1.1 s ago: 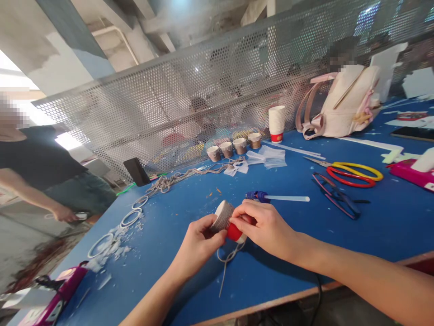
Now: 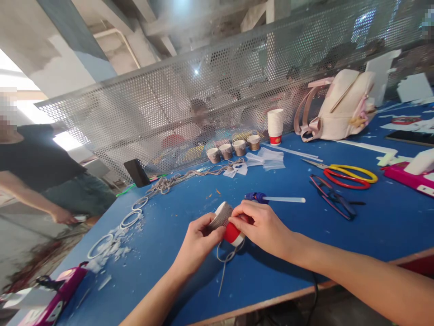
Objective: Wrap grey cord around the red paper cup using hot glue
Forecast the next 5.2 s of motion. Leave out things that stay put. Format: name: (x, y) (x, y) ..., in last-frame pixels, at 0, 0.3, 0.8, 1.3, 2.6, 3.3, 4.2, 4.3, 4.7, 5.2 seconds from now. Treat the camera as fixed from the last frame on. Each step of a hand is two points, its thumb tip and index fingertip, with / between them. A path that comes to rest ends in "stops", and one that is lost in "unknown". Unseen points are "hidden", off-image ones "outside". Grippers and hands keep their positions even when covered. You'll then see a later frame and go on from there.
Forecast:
red paper cup wrapped with grey cord: (228, 225) (226, 223) (220, 214) (219, 209) (213, 206) (214, 206) (215, 207) stops
blue hot glue gun: (256, 197) (256, 197) (256, 197) (256, 200) (237, 206) (238, 208) (242, 204) (242, 203) (241, 211) (242, 204)
left hand: (225, 228)/(225, 231) (224, 225)/(221, 230) (214, 216)/(214, 224) (218, 213)/(218, 215) (215, 212)/(218, 213) (214, 213)/(218, 213) stops
right hand: (233, 218)/(236, 225) (235, 213)/(234, 219) (267, 230)/(278, 242) (256, 207)/(257, 209) (236, 215)/(247, 223) (239, 218)/(246, 224) (240, 214)/(249, 223) (240, 213)/(250, 223) (240, 222)/(248, 227) (242, 214)/(249, 224)

